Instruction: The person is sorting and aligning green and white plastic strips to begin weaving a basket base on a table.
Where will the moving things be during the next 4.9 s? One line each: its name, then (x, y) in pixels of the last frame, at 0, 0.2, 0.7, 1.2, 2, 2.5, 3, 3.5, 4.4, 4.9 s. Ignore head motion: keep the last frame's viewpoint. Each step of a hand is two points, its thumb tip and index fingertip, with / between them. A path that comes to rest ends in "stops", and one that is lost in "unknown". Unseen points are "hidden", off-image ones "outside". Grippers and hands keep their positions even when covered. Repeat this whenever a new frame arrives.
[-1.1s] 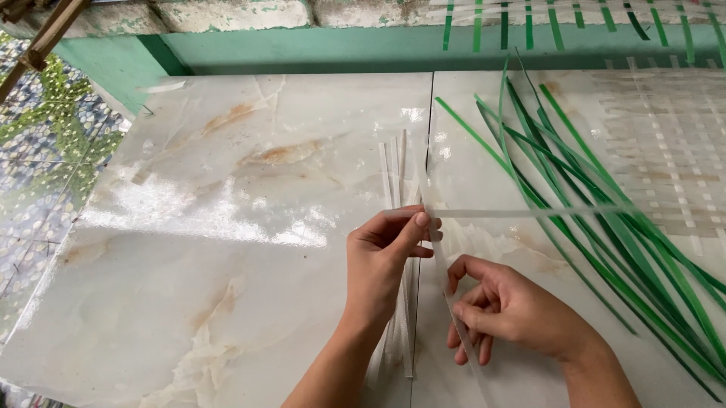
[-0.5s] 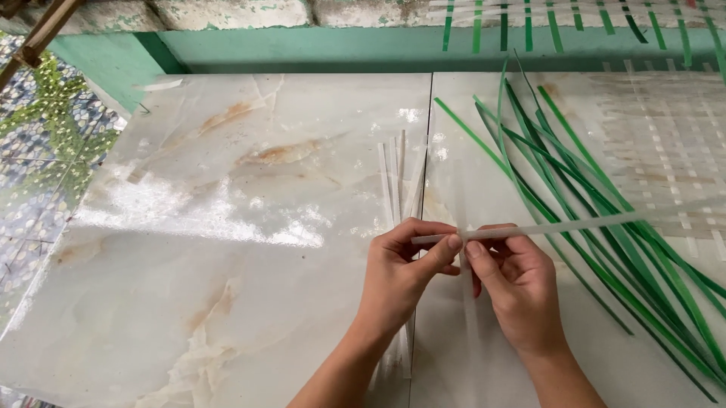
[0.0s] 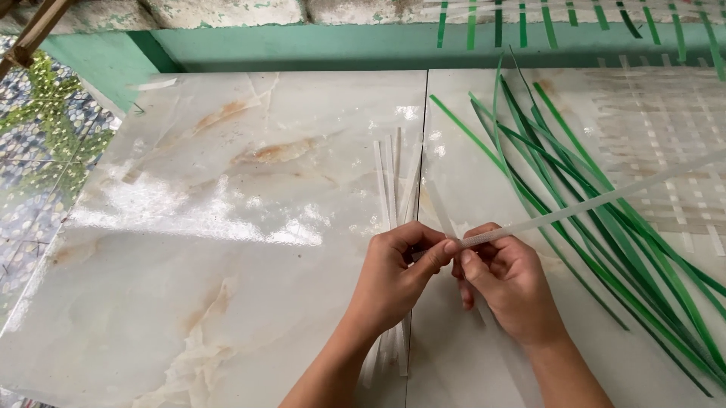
bunch of white plastic strips: (392, 212) (392, 212) (392, 212) (392, 212) (315, 222) (312, 222) (309, 221) (298, 237) stops
white plastic strip: (567, 211) (553, 203) (546, 209) (573, 191) (409, 211) (392, 220) (390, 240) (359, 240) (354, 241) (350, 238)
white plastic strip: (482, 306) (484, 313) (487, 319) (487, 321) (504, 333) (515, 338) (503, 345) (504, 327) (505, 296) (542, 296)
left hand: (456, 244)/(453, 254) (444, 235)/(438, 253) (443, 240)/(443, 251) (429, 227)/(419, 216) (315, 225)/(300, 198) (312, 221)/(304, 207) (310, 219)/(307, 214) (291, 204)/(295, 207) (364, 325)/(360, 278) (360, 338)/(351, 271)
right hand: (462, 252)/(458, 257) (457, 245)/(445, 241) (454, 249)/(449, 244) (459, 241)/(453, 240) (408, 304)/(422, 315) (400, 310)/(409, 321) (394, 325)/(406, 321) (375, 328)/(380, 328) (532, 308)/(509, 303) (532, 299)/(504, 301)

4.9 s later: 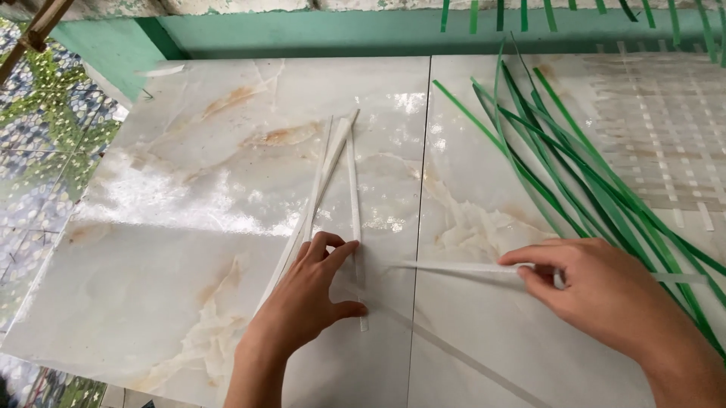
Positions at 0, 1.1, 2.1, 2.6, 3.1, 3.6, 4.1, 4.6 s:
white plastic strip: (539, 271) (456, 281) (449, 290) stops
white plastic strip: (454, 352) (454, 352) (443, 298) (444, 295) (450, 303) stops
white plastic strip: hidden hidden hidden hidden (306, 222) (288, 185) (422, 246) (617, 204)
left hand: (366, 312)/(357, 250) (345, 294)/(338, 282) (338, 289)/(335, 278) (336, 282)/(346, 275) (308, 228)/(299, 219) (296, 196)/(292, 197) (388, 218)/(393, 225) (416, 323)/(422, 300)
right hand: (529, 272)/(502, 276) (464, 288)/(443, 274) (447, 298)/(434, 280) (447, 301)/(432, 278) (424, 219)/(426, 193) (428, 198)/(430, 185) (439, 257)/(434, 276) (605, 350)/(603, 345)

